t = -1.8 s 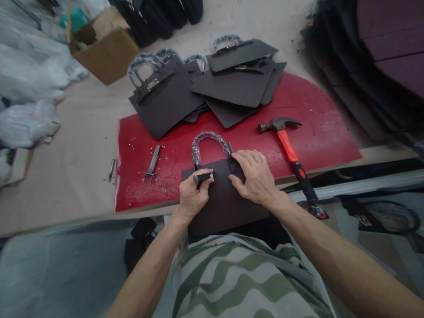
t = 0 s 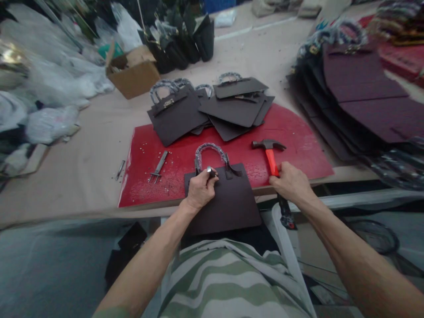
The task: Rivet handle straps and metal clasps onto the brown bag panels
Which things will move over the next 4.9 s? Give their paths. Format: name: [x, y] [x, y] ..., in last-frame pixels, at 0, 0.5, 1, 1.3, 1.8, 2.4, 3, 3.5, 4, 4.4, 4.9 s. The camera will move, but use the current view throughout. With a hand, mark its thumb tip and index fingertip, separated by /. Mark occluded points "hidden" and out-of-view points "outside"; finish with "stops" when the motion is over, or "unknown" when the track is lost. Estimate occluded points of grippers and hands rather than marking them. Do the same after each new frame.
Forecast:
claw hammer with orange and black handle: [274, 171] [283, 154] [251, 187] [269, 165] [266, 169] stops
flat dark metal punch: [212, 172] [215, 172] [213, 178] [216, 172] [196, 164] [103, 169] [106, 176] [109, 182] stops
thin round metal punch: [121, 170] [121, 170] [121, 170] [121, 170] [121, 170] [121, 170] [125, 164] [109, 161] [207, 168] [205, 170] [209, 170]
left hand: [214, 177]/[216, 174] [216, 177]/[218, 174] [216, 177]/[219, 175] [217, 176]/[219, 172] [205, 170]/[204, 167] [106, 178]/[107, 178] [122, 167]/[119, 170] [114, 158]/[113, 162] [208, 169]/[209, 169] [205, 169]/[205, 170] [209, 170]/[210, 171]
right hand: [273, 175]/[275, 171] [267, 169]/[276, 180] [252, 189]/[264, 198] [265, 163]/[269, 176] [219, 187]/[221, 167] [220, 182]/[220, 164] [219, 180]/[222, 166] [219, 185]/[221, 167] [219, 186]/[221, 167] [219, 185]/[222, 167] [227, 182]/[228, 164]

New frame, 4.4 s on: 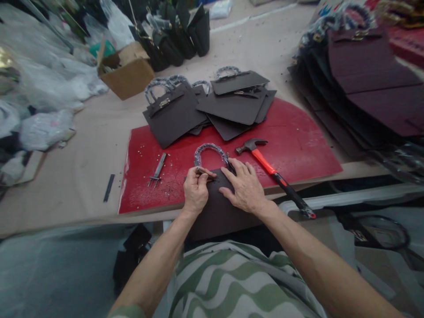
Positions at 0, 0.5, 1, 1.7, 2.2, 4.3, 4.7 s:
claw hammer with orange and black handle: [273, 171] [273, 171] [273, 179] [332, 121] [277, 167] hidden [281, 166]
thin round metal punch: [205, 172] [210, 172] [213, 175] [214, 174] [215, 177] [162, 164] [162, 164]
left hand: [206, 172]/[206, 172] [209, 172]/[211, 173] [214, 176]/[217, 176] stops
right hand: [221, 188]/[223, 168] [230, 184]/[229, 165] [262, 182]/[268, 179] [271, 163]/[277, 178] [271, 163]/[274, 174] unknown

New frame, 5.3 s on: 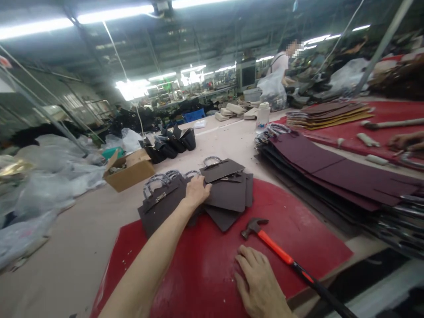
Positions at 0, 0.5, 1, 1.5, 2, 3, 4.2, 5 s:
brown bag panel with handle and clasp: [222, 170] [226, 165] [209, 173] outside outside outside outside outside
two-pronged metal punch: [138, 289] [138, 289] [138, 289] [138, 289] [138, 289] [138, 289] [130, 284] [159, 304]
left hand: [208, 185]/[204, 181] [210, 175]/[212, 174] [166, 198]/[173, 188] outside outside outside [133, 299]/[125, 306] [176, 306]/[176, 296]
right hand: [242, 272]/[235, 259] [231, 272]/[234, 259] [247, 266]/[242, 249] [245, 276]/[240, 256] [213, 299]/[209, 279] [209, 291]/[207, 276] [209, 299]/[206, 276] [209, 301]/[206, 276]

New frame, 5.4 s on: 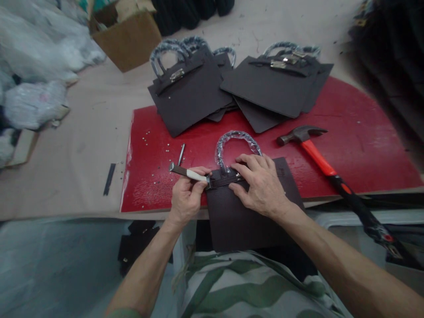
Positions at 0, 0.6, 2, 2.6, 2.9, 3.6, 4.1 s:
claw hammer with orange and black handle: [329, 173] [329, 173] [339, 180] [326, 235] [317, 233] [355, 175] [355, 175]
brown bag panel with handle and clasp: [252, 210] [254, 213] [271, 291] [271, 291] [271, 291] [272, 230] [267, 226]
two-pronged metal punch: [189, 174] [192, 174] [210, 171] [213, 181] [215, 180] [213, 180] [192, 175]
left hand: [205, 180]/[205, 175] [206, 180]/[207, 178] [214, 185]/[218, 180] [215, 185]/[221, 182] [216, 186]/[221, 182] [218, 186]/[219, 181] [215, 178]/[214, 171]
right hand: [231, 184]/[232, 168] [231, 185]/[231, 168] [331, 194]/[340, 192] [356, 268]/[398, 287] [367, 261]/[382, 270] [305, 181]/[305, 172] [285, 183]/[290, 181]

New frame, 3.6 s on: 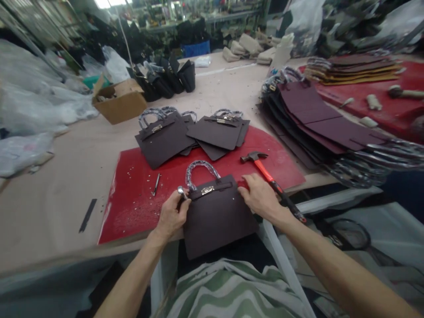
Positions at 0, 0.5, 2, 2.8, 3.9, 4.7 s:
brown bag panel with handle and clasp: [217, 216] [217, 218] [221, 230] [217, 233] stops
two-pronged metal punch: [182, 194] [165, 191] [214, 195] [201, 191] [208, 189] [213, 185]
left hand: [187, 199]/[188, 195] [183, 192]/[182, 187] [223, 199]/[224, 196] [216, 197]/[216, 193] [219, 194]/[218, 192] [218, 190]/[221, 187]
right hand: [242, 186]/[243, 181] [234, 190]/[236, 189] [233, 213]/[229, 212] [232, 214]/[222, 204] [231, 216]/[223, 209] [227, 205]/[226, 202]

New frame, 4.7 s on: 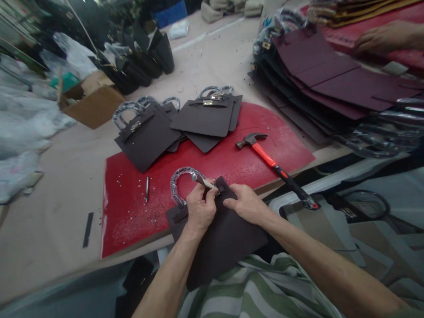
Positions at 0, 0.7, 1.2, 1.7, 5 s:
claw hammer with orange and black handle: [273, 164] [272, 164] [300, 153] [321, 188] hidden
brown bag panel with handle and clasp: [217, 234] [217, 233] [217, 233] [217, 233] [197, 220]
two-pronged metal punch: [205, 183] [215, 189] [217, 185] [217, 185] [111, 205]
left hand: [212, 188]/[215, 184] [219, 193]/[221, 189] [220, 192]/[222, 190] [220, 192]/[222, 191] [176, 196]/[174, 192]
right hand: [225, 202]/[224, 198] [271, 172]/[275, 168] [293, 166]/[292, 181] [317, 202]/[323, 214] unknown

